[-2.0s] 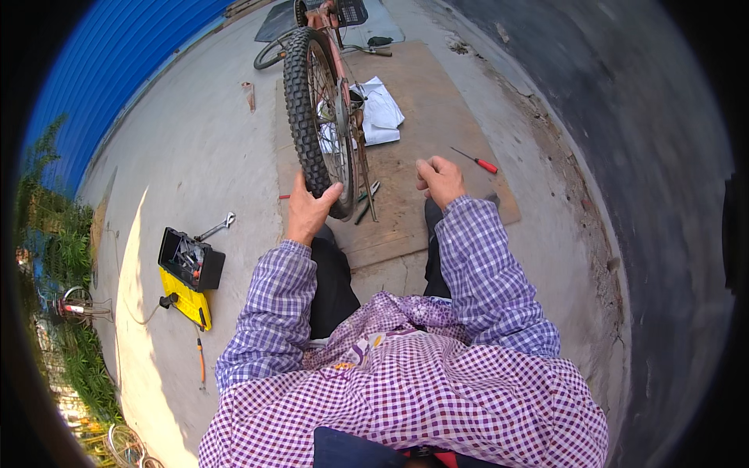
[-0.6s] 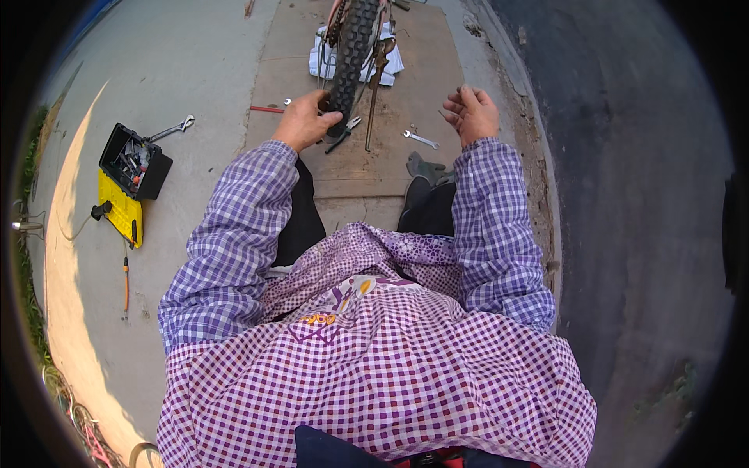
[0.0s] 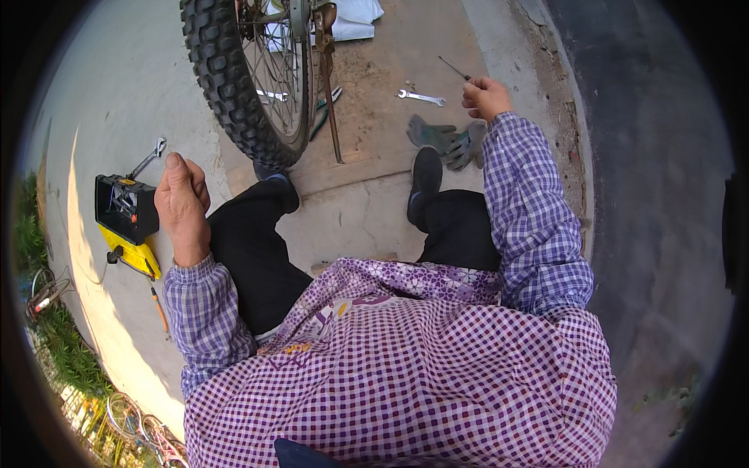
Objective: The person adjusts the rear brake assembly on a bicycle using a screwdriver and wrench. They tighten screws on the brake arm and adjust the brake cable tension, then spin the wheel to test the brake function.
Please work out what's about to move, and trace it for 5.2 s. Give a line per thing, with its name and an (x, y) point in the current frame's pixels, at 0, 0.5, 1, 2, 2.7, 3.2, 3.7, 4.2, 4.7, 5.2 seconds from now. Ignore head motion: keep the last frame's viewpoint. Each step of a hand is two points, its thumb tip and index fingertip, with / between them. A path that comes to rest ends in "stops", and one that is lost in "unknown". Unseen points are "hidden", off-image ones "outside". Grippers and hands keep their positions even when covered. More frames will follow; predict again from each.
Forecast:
large silver open-ended wrench: (272, 95) (272, 95) (272, 95) (272, 95) (272, 95) (149, 180) (152, 191) (157, 186) (152, 192) (153, 178)
red-handled flat metal tire lever: (226, 167) (226, 167) (226, 167) (226, 167) (185, 153) (200, 179) stops
left hand: (172, 154)/(194, 187) (197, 196)/(194, 200) (216, 166)/(216, 165) (199, 169)/(197, 161) (153, 188)/(153, 180) (161, 184)/(160, 176) (157, 189)/(157, 184) (163, 194)/(160, 188) (162, 202)/(160, 198) (170, 195)/(167, 191)
right hand: (465, 86)/(465, 87) (485, 120)/(486, 117) (409, 101)/(410, 99) (361, 144)/(359, 139) (259, 345)/(288, 320) (274, 345)/(283, 319) (286, 342)/(282, 318) (271, 346)/(299, 298) (278, 355)/(299, 305) (259, 346)/(283, 292)

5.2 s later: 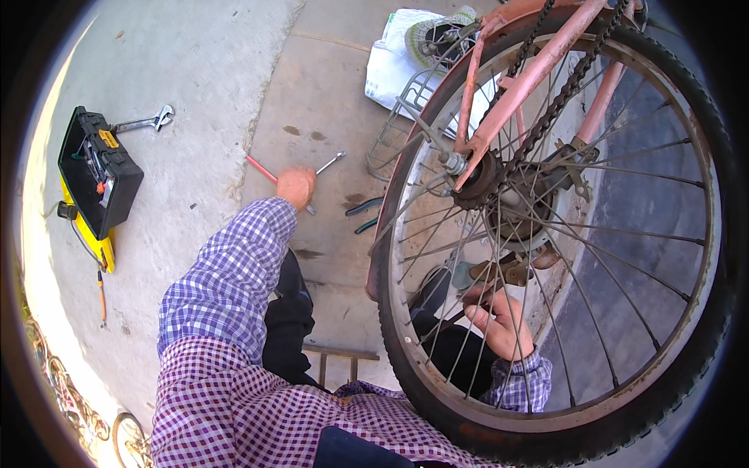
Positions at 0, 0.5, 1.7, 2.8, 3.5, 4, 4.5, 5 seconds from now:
large silver open-ended wrench: (324, 166) (378, 273) outside (573, 446) (623, 256) (620, 292) (628, 302) (632, 330)
silver rear axle nut: hidden hidden hidden hidden (638, 240) (638, 240) (630, 276) (636, 305)
left hand: (308, 184)/(306, 179) (367, 317)/(358, 312) outside unknown
right hand: (469, 311)/(470, 299) (504, 416)/(502, 407) outside (565, 465)/(565, 457) (627, 275)/(618, 267) (618, 303)/(610, 307) (622, 322)/(616, 316) (631, 344)/(628, 333)

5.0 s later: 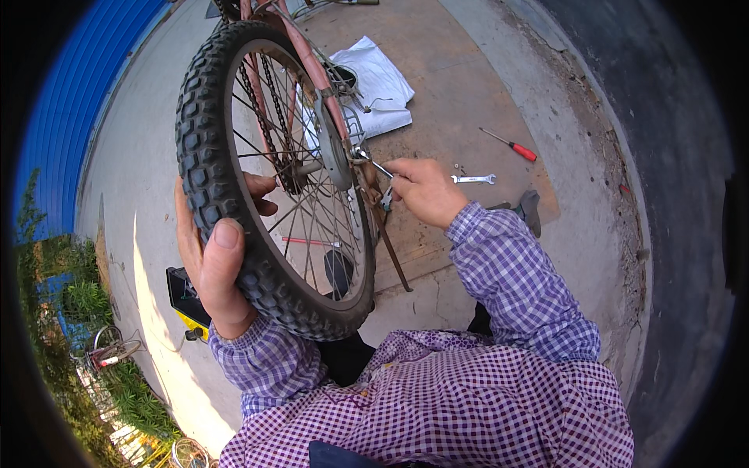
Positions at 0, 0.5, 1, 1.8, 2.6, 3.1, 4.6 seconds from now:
large silver open-ended wrench: (382, 168) (378, 112) (377, 131) (368, 134) (360, 146) (350, 103) (359, 132)
silver rear axle nut: (357, 152) (361, 101) (360, 116) (345, 115) (344, 136) (342, 120) (340, 127)
left hand: (232, 221)/(225, 154) (290, 85)/(276, 75) (274, 114)/(262, 94) (252, 113)/(250, 100) (240, 148)/(230, 123) (246, 128)/(234, 119) (239, 152)/(223, 123)
right hand: (395, 180)/(387, 174) (386, 118)/(384, 120) (384, 136)/(389, 142) (372, 142)/(377, 144) (367, 155)/(366, 151) (345, 86)/(350, 82) (360, 140)/(360, 133)

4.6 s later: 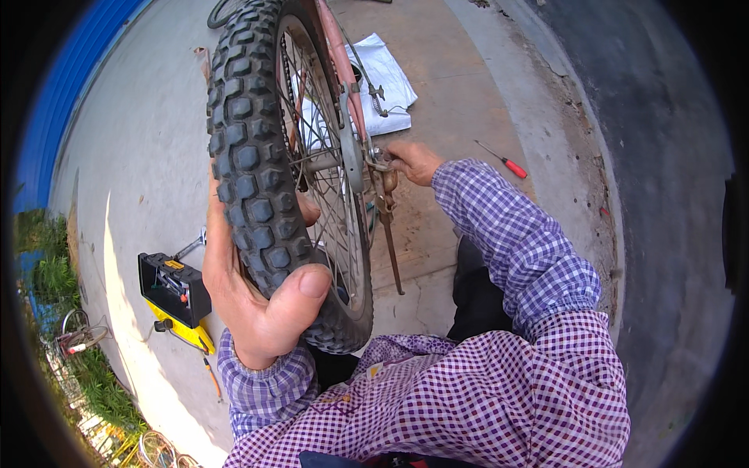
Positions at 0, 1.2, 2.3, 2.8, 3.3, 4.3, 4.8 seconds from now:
large silver open-ended wrench: (390, 157) (396, 194) (383, 149) (392, 196) (391, 132) (389, 191) (385, 143)
silver rear axle nut: (379, 156) (343, 176) (324, 190) (322, 201) (377, 166) (309, 204) (337, 216)
left hand: (323, 270)/(245, 158) (289, 297)/(217, 171) (275, 294)/(211, 175) (279, 306)/(210, 180) (317, 343)/(214, 183) (281, 277)/(220, 166) (293, 322)/(217, 189)
right hand: (389, 166)/(390, 157) (405, 218)/(403, 201) (406, 147)/(408, 132) (397, 212)/(387, 207) (402, 123)/(400, 114) (391, 202)/(393, 204) (401, 132)/(397, 125)

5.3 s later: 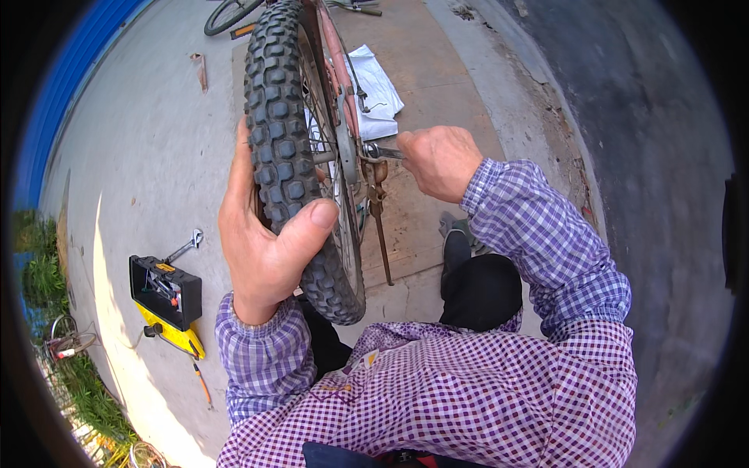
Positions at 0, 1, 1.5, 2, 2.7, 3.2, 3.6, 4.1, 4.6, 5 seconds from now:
large silver open-ended wrench: (392, 153) (414, 128) (403, 171) (405, 137) (400, 178) (401, 142) (409, 143) (408, 168) (430, 148) (391, 129)
silver rear axle nut: (370, 150) (398, 149) (358, 174) (397, 152) (349, 189) (391, 157) (378, 170) (385, 162) (399, 145) (391, 140)
left hand: (331, 204)/(269, 119) (362, 238)/(273, 122) unknown
right hand: (413, 161)/(419, 152) (435, 119)/(434, 107) (420, 194)/(427, 190) (409, 138)/(409, 130) (422, 201)/(431, 197) (408, 147)/(407, 137) (433, 131)/(432, 127) (431, 185)/(432, 177) (414, 167)/(417, 178) (384, 139)/(381, 152)

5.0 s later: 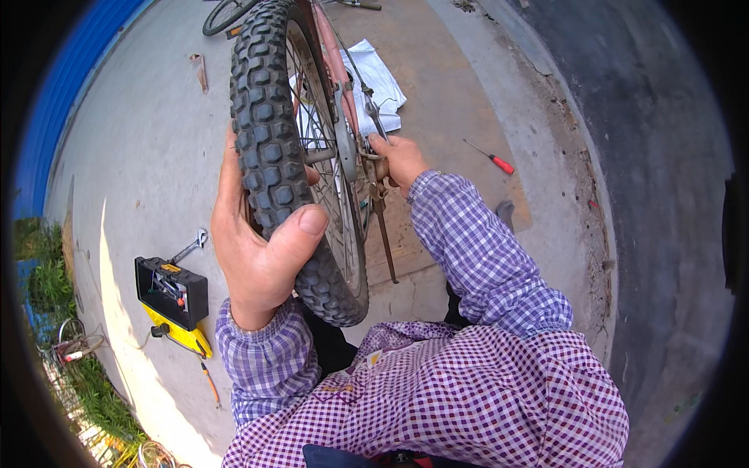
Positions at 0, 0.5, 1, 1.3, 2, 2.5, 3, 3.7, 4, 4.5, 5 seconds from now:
silver rear axle nut: (371, 145) (374, 152) (379, 152) (382, 153) (389, 145) (387, 152) (386, 152) (386, 149) (384, 145) (384, 146) (383, 155)
left hand: (323, 206)/(262, 123) (328, 219)/(258, 129) (334, 215)/(269, 129) (336, 220)/(274, 134) (338, 213)/(275, 129) (337, 220)/(276, 136) (336, 222)/(277, 138) (334, 218)/(271, 131) (330, 222)/(264, 126) (324, 226)/(261, 128) (329, 225)/(266, 134)

